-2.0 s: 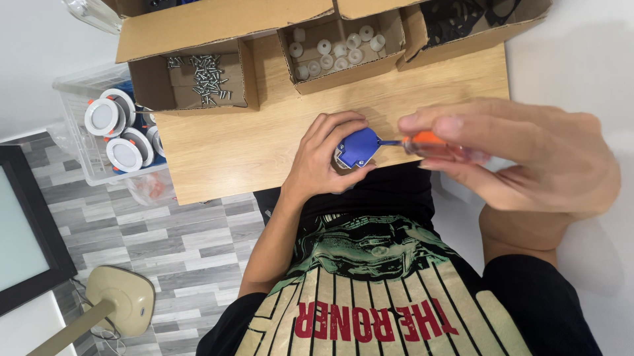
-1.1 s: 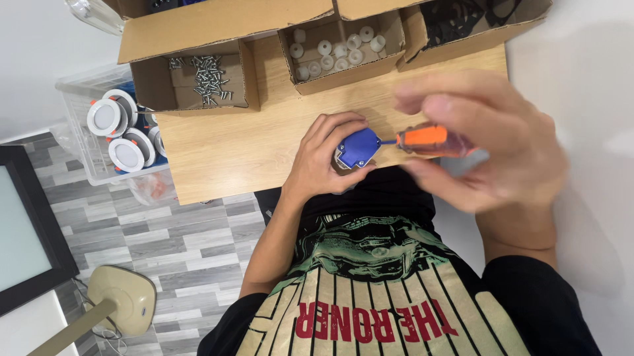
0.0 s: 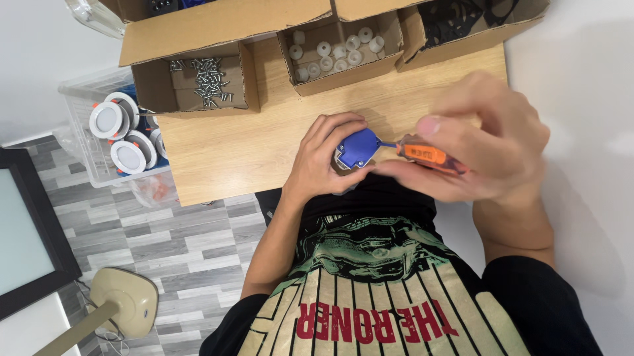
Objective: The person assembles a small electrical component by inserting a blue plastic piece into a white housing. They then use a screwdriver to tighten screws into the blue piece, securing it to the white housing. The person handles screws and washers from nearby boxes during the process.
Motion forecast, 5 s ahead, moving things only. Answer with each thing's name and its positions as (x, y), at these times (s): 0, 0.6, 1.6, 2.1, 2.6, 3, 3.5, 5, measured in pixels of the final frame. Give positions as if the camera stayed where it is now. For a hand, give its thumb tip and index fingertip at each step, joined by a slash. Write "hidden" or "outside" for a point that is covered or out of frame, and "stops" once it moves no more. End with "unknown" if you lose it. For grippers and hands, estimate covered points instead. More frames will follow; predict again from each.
orange-handled screwdriver: (424, 153) (421, 146) (467, 140) (489, 86) (434, 97) (396, 109) (379, 114) (392, 115)
white socket housing with blue lid: (357, 149) (356, 150) (356, 150) (351, 134) (354, 136) (351, 135) (352, 137) (347, 137)
left hand: (371, 164)/(365, 126) (377, 165)/(365, 125) (376, 165)/(364, 127) (356, 152)/(372, 144) (362, 156)/(370, 149) (363, 159)/(368, 144) (371, 148)/(345, 108) (353, 159)/(333, 119)
right hand: (381, 164)/(426, 129) (395, 163)/(423, 136) (426, 155)/(425, 128) (505, 77)/(588, 41) (462, 98)/(493, 86) (416, 115)/(439, 100) (400, 121)/(411, 110) (370, 154)/(360, 103)

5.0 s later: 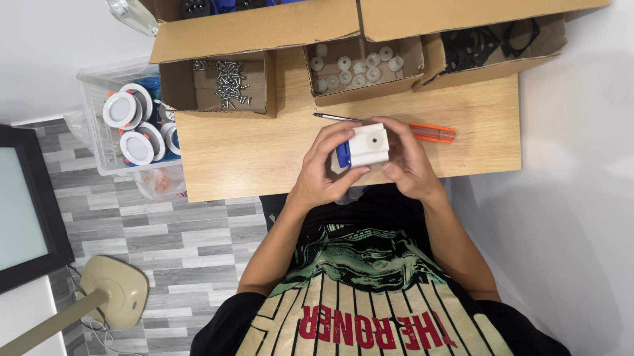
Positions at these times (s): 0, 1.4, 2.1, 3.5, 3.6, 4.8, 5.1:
left hand: (368, 168)/(353, 129) (368, 171)/(352, 121) (358, 167)/(347, 124) (370, 178)/(359, 136) (371, 178)/(359, 136) (356, 166)/(342, 126) (354, 163)/(340, 115)
right hand: (385, 166)/(378, 115) (376, 159)/(378, 114) (374, 167)/(376, 115) (382, 163)/(383, 117) (383, 163)/(384, 117) (376, 165)/(379, 115) (372, 170)/(380, 118)

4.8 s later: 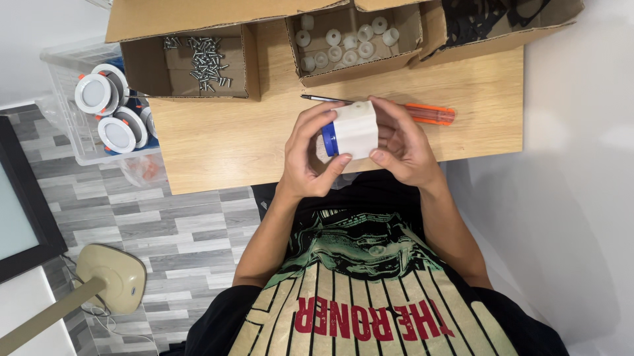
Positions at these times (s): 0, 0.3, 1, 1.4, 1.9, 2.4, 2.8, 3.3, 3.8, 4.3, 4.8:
white socket housing with blue lid: (351, 132) (350, 133) (353, 133) (362, 129) (217, 146) (115, 129) (151, 122) (104, 177) hidden hidden hidden
left hand: (350, 154)/(334, 109) (348, 151)/(331, 97) (347, 152)/(339, 108) (345, 158)/(332, 115) (199, 173)/(176, 146) (115, 128)/(99, 131) (154, 116)/(139, 112) outside outside outside outside
right hand: (372, 150)/(375, 95) (367, 156)/(375, 98) (368, 157)/(374, 103) (377, 158)/(371, 102) (373, 150)/(363, 111) (364, 141)/(355, 114) (357, 147)/(348, 120) (355, 155)/(347, 129) (353, 156)/(343, 135) (353, 157)/(343, 136) (355, 163)/(346, 145)

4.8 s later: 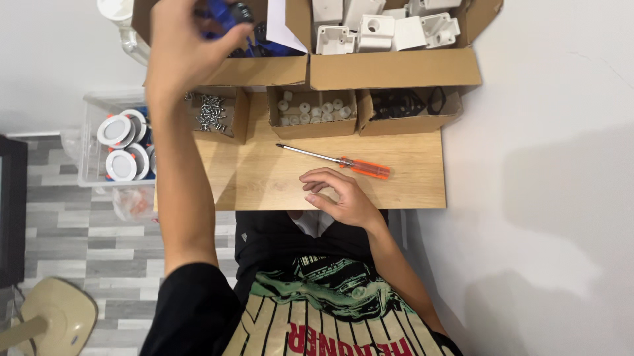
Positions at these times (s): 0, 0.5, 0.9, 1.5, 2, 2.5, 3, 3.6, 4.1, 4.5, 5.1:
blue socket piece with black core: (227, 17) (256, 166) (284, 183) (295, 184) (298, 185) (297, 185) (293, 190) (295, 189) (294, 181) stops
black rubber gasket: hidden hidden hidden hidden hidden hidden (422, 111) (321, 184) (295, 187) (297, 183) (298, 181)
left hand: (245, 25)/(227, 12) (276, 188)/(263, 148) (305, 199)/(286, 169) (320, 203)/(296, 171) (321, 205)/(297, 172) (319, 208)/(296, 172) (300, 209)/(290, 175) (300, 208)/(286, 174) (285, 192)/(289, 189) (283, 187)/(287, 186) (291, 186)/(291, 184)
right hand: (308, 196)/(302, 181) (311, 189)/(307, 176) (376, 123)/(386, 110) (383, 103)/(414, 94) (403, 108)/(416, 97) (415, 103)/(423, 96) (424, 114)/(411, 104) (328, 190)/(329, 181) (307, 193)/(304, 191) (312, 185)/(306, 186) (312, 184)/(305, 185)

